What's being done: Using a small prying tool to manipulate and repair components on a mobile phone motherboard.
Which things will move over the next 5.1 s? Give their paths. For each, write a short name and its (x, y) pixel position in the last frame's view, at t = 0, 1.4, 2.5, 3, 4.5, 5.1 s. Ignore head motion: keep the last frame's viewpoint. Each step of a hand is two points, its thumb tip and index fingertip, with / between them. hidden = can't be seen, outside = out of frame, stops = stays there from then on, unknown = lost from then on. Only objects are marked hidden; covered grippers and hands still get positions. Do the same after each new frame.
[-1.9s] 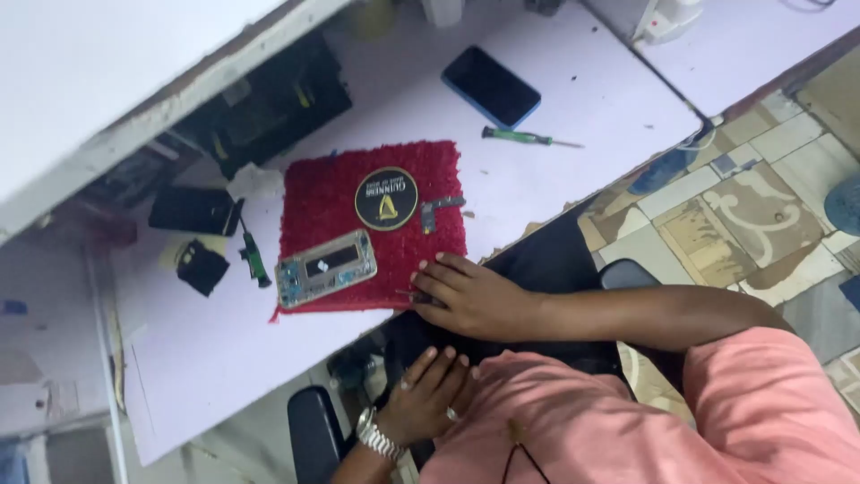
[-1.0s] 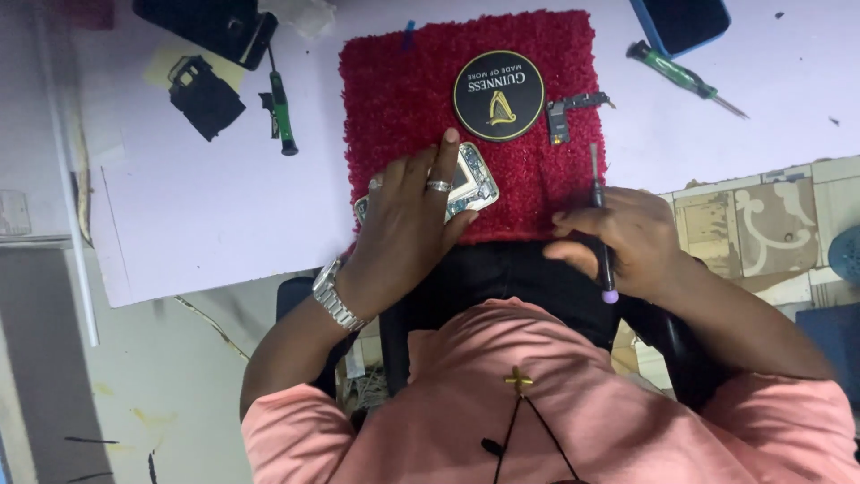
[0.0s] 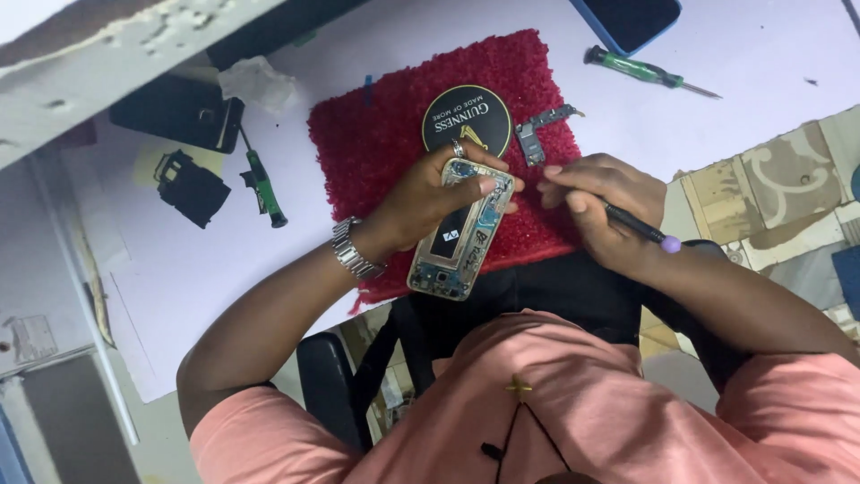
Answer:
opened gold phone with exposed motherboard: (461, 230) (464, 206) (458, 207) (465, 217) (464, 225) (456, 231)
black prying tool with purple cap: (614, 212) (563, 230) (567, 221) (594, 196) (557, 190) (585, 226)
right hand: (567, 197)/(545, 171) (531, 211)/(535, 218) (531, 206)/(526, 207) (547, 199)/(539, 178) (535, 170)/(540, 167) (534, 212)/(538, 202)

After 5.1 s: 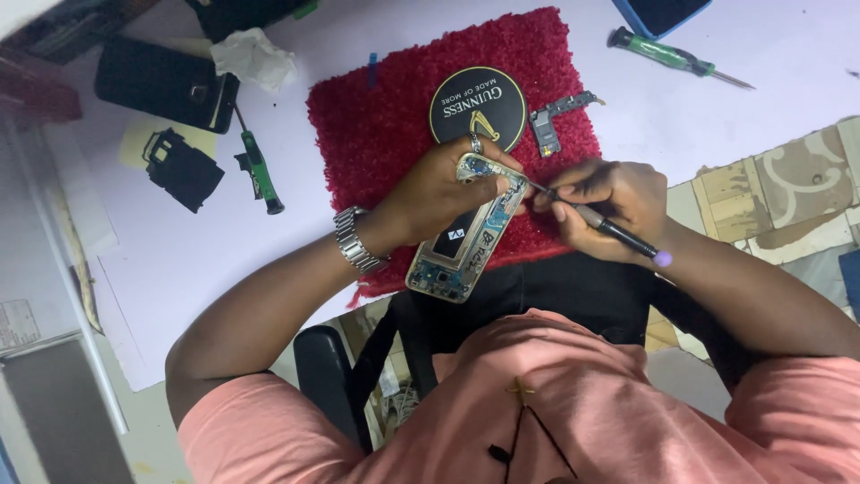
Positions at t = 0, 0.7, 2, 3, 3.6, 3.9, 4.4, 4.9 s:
black prying tool with purple cap: (598, 221) (594, 215) (598, 221) (618, 197) (592, 191) (588, 208) (579, 202) (578, 222)
right hand: (544, 204)/(549, 193) (534, 189)/(546, 184) (543, 196)/(544, 195) (543, 208)/(550, 188) (563, 192)/(537, 159) (553, 205)/(527, 180) stops

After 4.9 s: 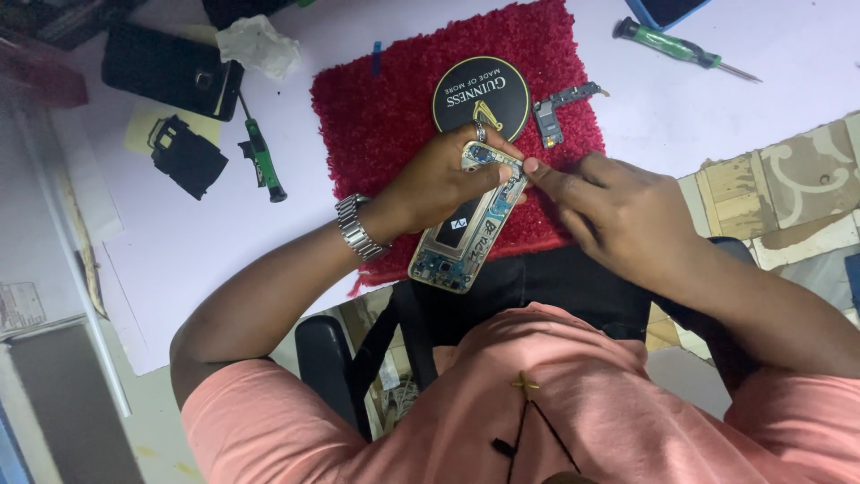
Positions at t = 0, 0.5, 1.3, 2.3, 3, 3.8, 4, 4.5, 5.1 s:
black prying tool with purple cap: (580, 214) (575, 213) (562, 166) (581, 148) (685, 187) (582, 208) (571, 207) (580, 195) (591, 180)
left hand: (509, 169)/(515, 160) (511, 171)/(514, 160) (518, 172)/(520, 156) (508, 172)/(522, 142) (511, 174)/(520, 154) (510, 173)/(517, 154) (511, 172)/(515, 157) (512, 173)/(511, 160) (511, 173)/(521, 148)
right hand: (556, 198)/(534, 167) (554, 193)/(531, 170) (514, 180)/(524, 158) (558, 145)/(551, 146) (635, 177)/(644, 169) (557, 192)/(526, 167) (550, 199)/(521, 163) (543, 190)/(521, 164) (556, 162)/(526, 142)

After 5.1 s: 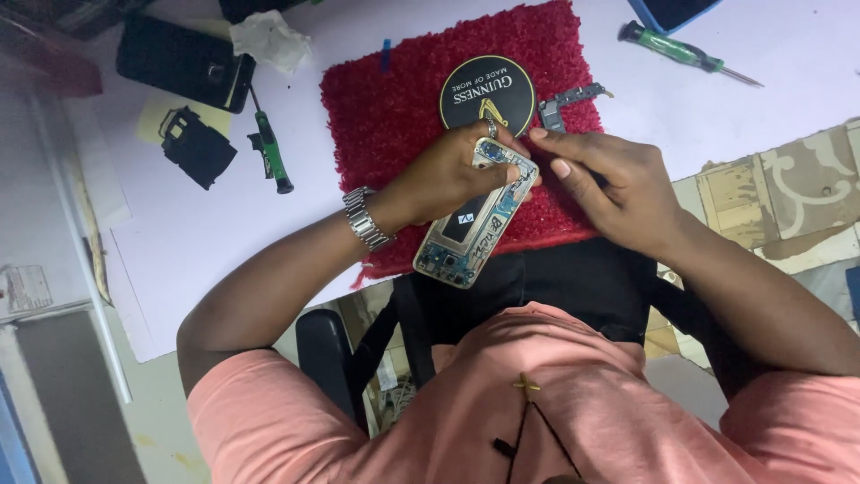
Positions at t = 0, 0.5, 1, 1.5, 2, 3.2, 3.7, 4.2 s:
opened gold phone with exposed motherboard: (477, 214) (476, 213) (477, 215) (477, 214) (474, 215) (477, 230) (481, 249) (479, 249)
black prying tool with purple cap: (593, 176) (581, 200) (580, 186) (579, 171) (532, 151) (592, 119) (583, 179) hidden
left hand: (515, 169)/(525, 146) (509, 164)/(516, 141) (508, 165)/(517, 143) (513, 166)/(523, 144) (516, 170)/(524, 130) (513, 193)/(525, 159) (520, 211)/(532, 187) (518, 200)/(526, 185)
right hand: (559, 158)/(530, 139) (550, 183)/(531, 171) (538, 184)/(520, 173) (557, 170)/(542, 129) (517, 159)/(516, 144) (563, 132)/(588, 101) (557, 183)/(562, 136) (553, 228)/(532, 208)

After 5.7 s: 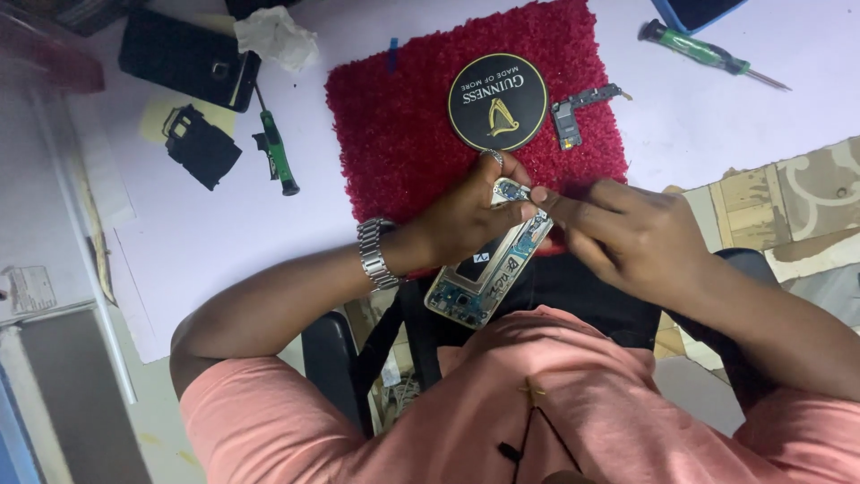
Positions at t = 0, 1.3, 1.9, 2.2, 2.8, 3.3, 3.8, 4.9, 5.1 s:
black prying tool with purple cap: (594, 243) hidden hidden hidden (590, 226) (585, 226) (580, 226) (519, 195) (532, 187)
right hand: (574, 214)/(537, 196) (561, 216)/(525, 191) (547, 228)/(527, 203) (551, 219)/(528, 201) (563, 208)/(533, 196) (552, 221)/(532, 207) (547, 205)/(523, 198) (519, 192)/(526, 179) (522, 185)/(522, 170)

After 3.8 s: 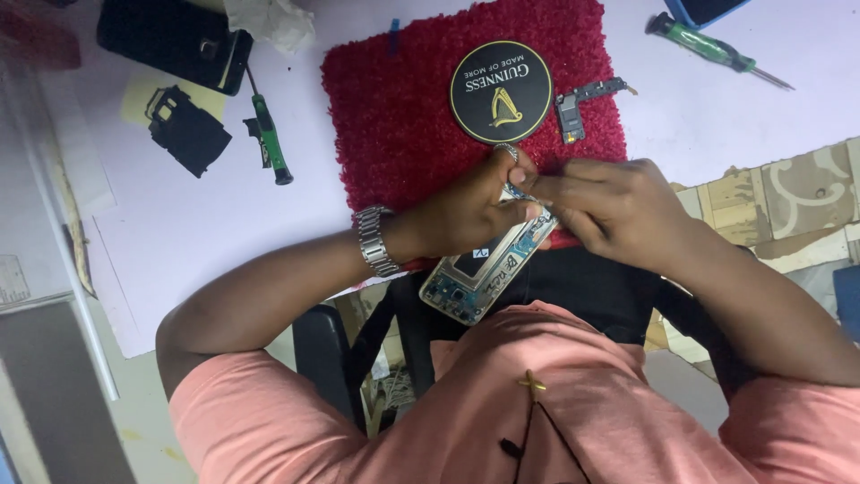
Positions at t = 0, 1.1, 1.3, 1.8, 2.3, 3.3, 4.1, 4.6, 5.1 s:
opened gold phone with exposed motherboard: (490, 250) (488, 249) (488, 248) (490, 248) (489, 249) (490, 247) (484, 236) (490, 218) (492, 220)
black prying tool with purple cap: (585, 222) (523, 189) (537, 181) (633, 156) (553, 181) (625, 208) (573, 173) (604, 181) (616, 179)
left hand: (534, 203)/(531, 184) (532, 205)/(534, 168) (533, 202)/(535, 165) (527, 200)/(530, 175) (538, 207)/(552, 191) (530, 211)/(530, 180) (529, 220)/(510, 165) (553, 263)/(569, 200) (536, 265)/(561, 206)
right hand: (552, 200)/(527, 192) (522, 187)/(531, 173) (526, 179)/(527, 164) (604, 163)/(590, 167) (516, 188)/(517, 168) (583, 221)/(574, 226) (535, 191)/(550, 198) (581, 185)/(579, 152) (604, 190)/(577, 144)

